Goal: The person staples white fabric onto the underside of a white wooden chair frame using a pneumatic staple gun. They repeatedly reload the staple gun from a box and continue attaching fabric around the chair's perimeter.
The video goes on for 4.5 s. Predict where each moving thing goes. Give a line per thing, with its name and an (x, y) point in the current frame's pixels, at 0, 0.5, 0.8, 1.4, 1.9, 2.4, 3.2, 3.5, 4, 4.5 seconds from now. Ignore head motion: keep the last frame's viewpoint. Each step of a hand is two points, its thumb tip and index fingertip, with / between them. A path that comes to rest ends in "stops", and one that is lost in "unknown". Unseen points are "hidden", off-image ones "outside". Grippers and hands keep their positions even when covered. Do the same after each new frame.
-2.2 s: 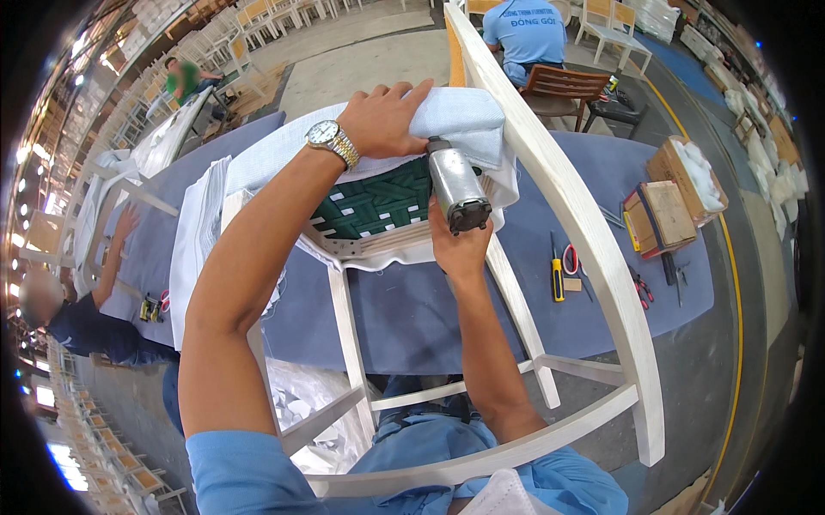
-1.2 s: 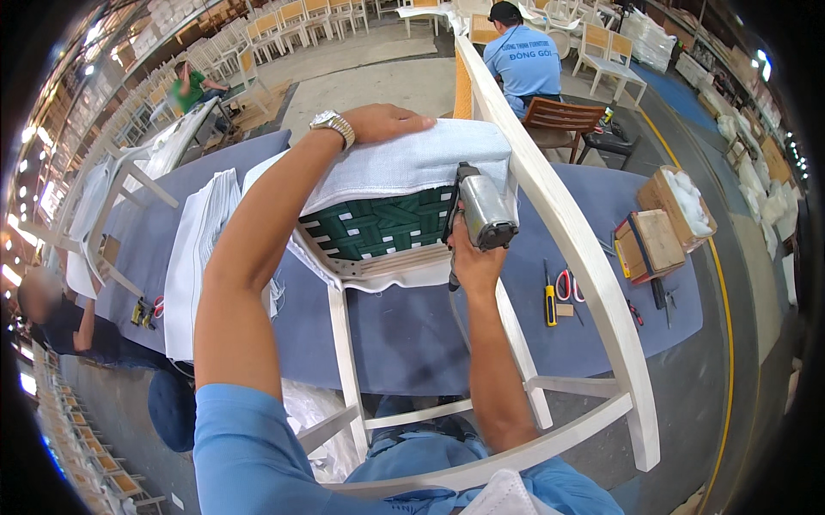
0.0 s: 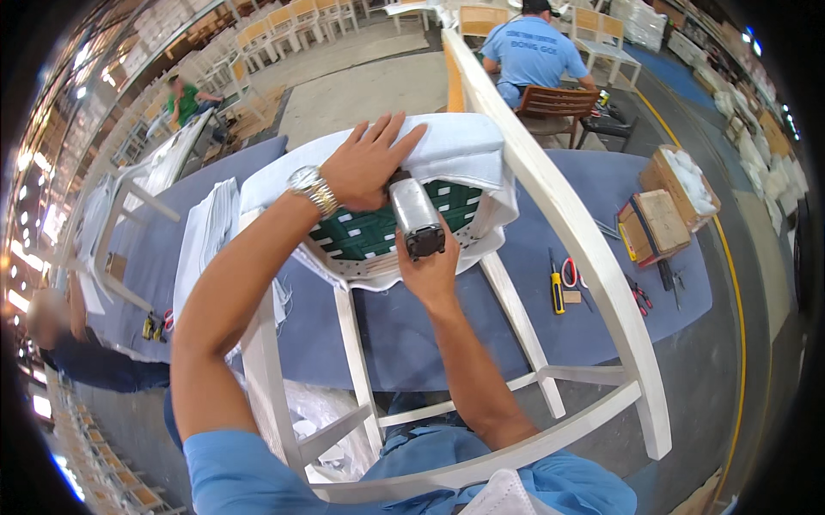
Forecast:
silver pneumatic staple gun: (415, 216) (446, 212) (430, 215) (405, 221) (420, 213) (416, 221) (383, 222) (455, 298) (456, 353) hidden
white wooden chair with fabric seat: (402, 251) (402, 251) (402, 251) (402, 251) (402, 251) (402, 251) (402, 251) (402, 251) (400, 264) (428, 278)
left hand: (385, 191)/(424, 129) (399, 147)/(387, 120) (388, 179)/(386, 117) (367, 179)/(390, 115) (358, 126)/(352, 92) (372, 184)/(366, 121) (347, 198)/(372, 131) (321, 332)/(311, 256) (272, 393)/(249, 333) (310, 401)/(309, 351)
right hand: (403, 241)/(416, 208) (420, 228)/(435, 213) (402, 233)/(413, 221) (387, 248)/(397, 215) (395, 234)/(407, 223) (388, 241)/(398, 227) (368, 251)/(378, 227) (440, 317)/(449, 308) (452, 371)/(460, 359) (462, 450)/(475, 437)

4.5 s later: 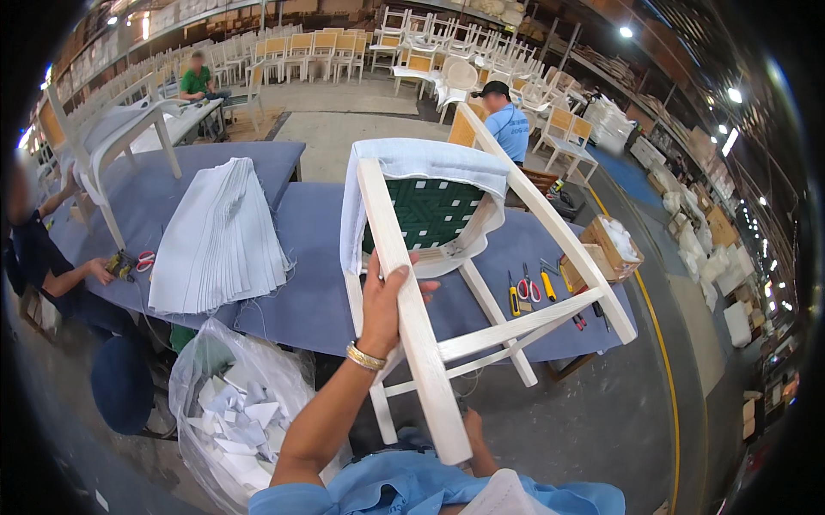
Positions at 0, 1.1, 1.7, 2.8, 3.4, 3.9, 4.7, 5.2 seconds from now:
silver pneumatic staple gun: hidden (470, 353) (444, 296) (461, 252) (451, 206) (435, 204) (430, 213) (439, 220)
white wooden chair with fabric seat: (445, 247) (429, 221) (421, 203) (434, 207) stops
left hand: (400, 268)/(393, 245) (398, 259)/(411, 253) (393, 262)/(412, 254) (379, 113)/(382, 114) (424, 176)/(423, 144) (411, 182)/(422, 142) (405, 194)/(442, 161) (414, 171)/(419, 150)
right hand: (443, 416)/(452, 408) (473, 369)/(473, 349) (450, 309)/(450, 295) (442, 257)/(449, 252) (433, 205)/(441, 201) (419, 210)/(429, 204) (414, 218)/(429, 209) (418, 223)/(432, 218)

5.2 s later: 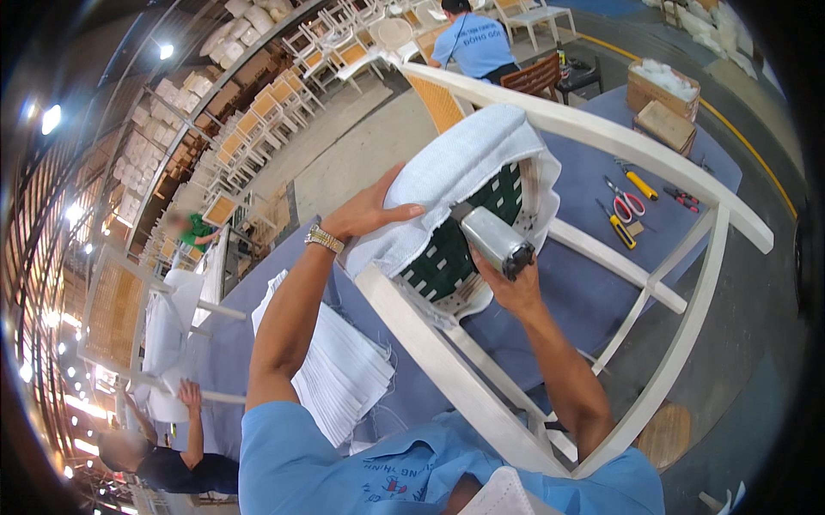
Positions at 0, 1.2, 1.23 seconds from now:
silver pneumatic staple gun: (492, 239) (471, 258) (470, 256)
left hand: (420, 211)/(407, 168) (397, 233)/(390, 172) (398, 229)/(390, 176)
right hand: (472, 259)/(483, 245) (448, 284)/(456, 261) (449, 283)/(456, 260)

